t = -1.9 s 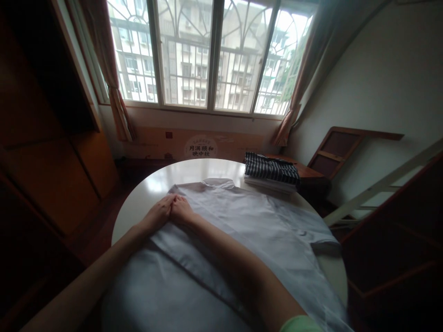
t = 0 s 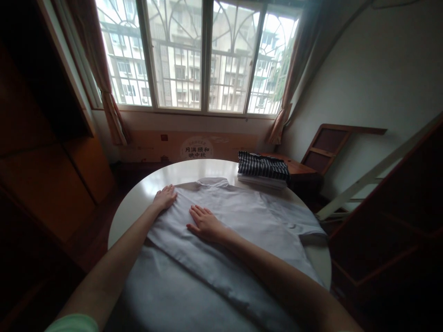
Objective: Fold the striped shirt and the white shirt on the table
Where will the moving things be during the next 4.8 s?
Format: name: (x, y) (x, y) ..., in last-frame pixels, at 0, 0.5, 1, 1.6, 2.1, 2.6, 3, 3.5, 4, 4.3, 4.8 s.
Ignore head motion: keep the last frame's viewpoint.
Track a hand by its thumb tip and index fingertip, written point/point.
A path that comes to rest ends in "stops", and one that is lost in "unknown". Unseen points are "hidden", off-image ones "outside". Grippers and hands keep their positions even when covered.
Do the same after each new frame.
left hand: (176, 193)/(174, 187) (176, 193)/(175, 188) (174, 208)/(177, 203) (181, 221)/(186, 210) (189, 207)/(189, 201) (200, 224)/(198, 210) (210, 242)/(212, 222) (219, 265)/(227, 237) (240, 283)/(244, 250) (257, 299)/(261, 260) (275, 327)/(286, 297)
right hand: (187, 226)/(189, 210) (193, 236)/(192, 218) unknown

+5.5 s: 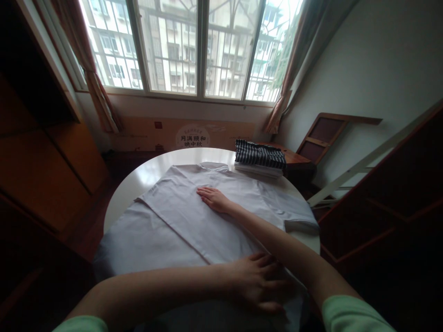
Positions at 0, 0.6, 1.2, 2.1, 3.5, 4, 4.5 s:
white long-sleeved shirt: (206, 241) (207, 241) (206, 240) (203, 238) (199, 237) stops
left hand: (286, 319)/(297, 287) (176, 205)/(180, 196) (144, 196)/(148, 190) (138, 197)/(141, 198) stops
right hand: (201, 199)/(195, 193) (201, 199)/(195, 193) (201, 198)/(195, 193) (207, 197)/(205, 189) (278, 204)/(275, 203) (299, 232)/(303, 231) (331, 198)/(327, 192)

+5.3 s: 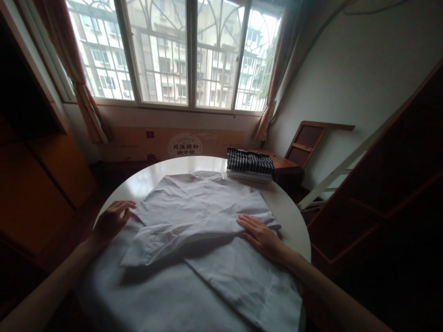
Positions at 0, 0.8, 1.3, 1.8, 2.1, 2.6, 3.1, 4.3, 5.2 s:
right hand: (244, 235)/(236, 221) (248, 232)/(240, 218) (262, 220)/(258, 213) (281, 215)/(280, 216) (286, 214)/(281, 215) (278, 214)/(275, 215) (276, 214)/(272, 213) (269, 220)/(267, 222) (249, 189)/(247, 191)

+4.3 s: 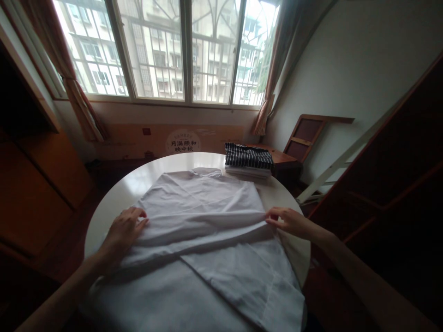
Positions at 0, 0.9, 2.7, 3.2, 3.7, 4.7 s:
left hand: (151, 217)/(149, 218) (277, 230)/(274, 231) (128, 209)/(119, 212) (121, 216)/(116, 202) unknown
right hand: (268, 216)/(266, 218) (248, 185)/(246, 187) (260, 194)/(255, 189) (267, 222)/(257, 208) (266, 216)/(257, 215) (280, 227)/(271, 227)

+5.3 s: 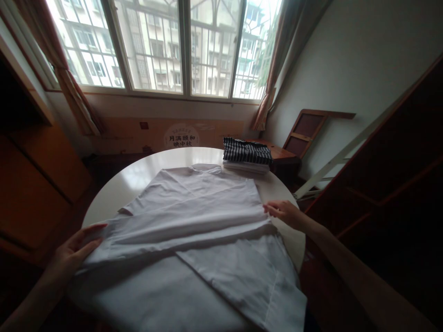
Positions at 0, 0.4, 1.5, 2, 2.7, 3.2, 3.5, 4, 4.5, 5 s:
left hand: (104, 238)/(105, 227) (104, 239)/(106, 229) (104, 237)/(110, 226) (100, 243)/(83, 224) (96, 272)/(104, 261) (89, 278)/(95, 268) (90, 274)/(93, 264) (93, 272)/(96, 253) (95, 299)/(107, 260) (93, 304)/(108, 266)
right hand: (264, 207)/(266, 214) (249, 208)/(245, 198) (243, 189)/(243, 183) (244, 188)/(245, 182) (240, 185)/(244, 183) (240, 187)/(242, 181) (240, 186)/(243, 180) (239, 187)/(242, 181) (247, 220)/(243, 208) (258, 229)/(253, 231)

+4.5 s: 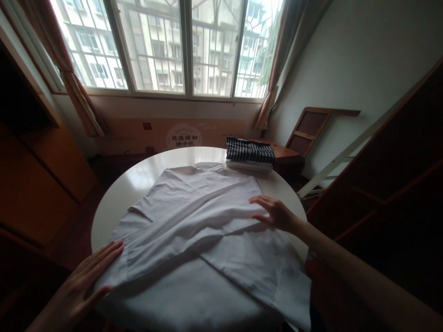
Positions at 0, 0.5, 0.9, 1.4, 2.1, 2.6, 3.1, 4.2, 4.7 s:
left hand: (111, 288)/(121, 252) (109, 293)/(122, 258) (104, 288)/(120, 256) (104, 290)/(121, 255) (104, 290)/(121, 253) (104, 290)/(120, 255) (106, 289)/(120, 256) (126, 238)/(137, 231) (177, 194)/(166, 187)
right hand: (252, 215)/(248, 204) (264, 224)/(258, 226) (279, 218)/(275, 219) (274, 201)/(268, 199) (257, 196)/(254, 189) (252, 187)/(252, 183) (254, 186)/(250, 183) (275, 219)/(269, 213) (264, 226)/(267, 233)

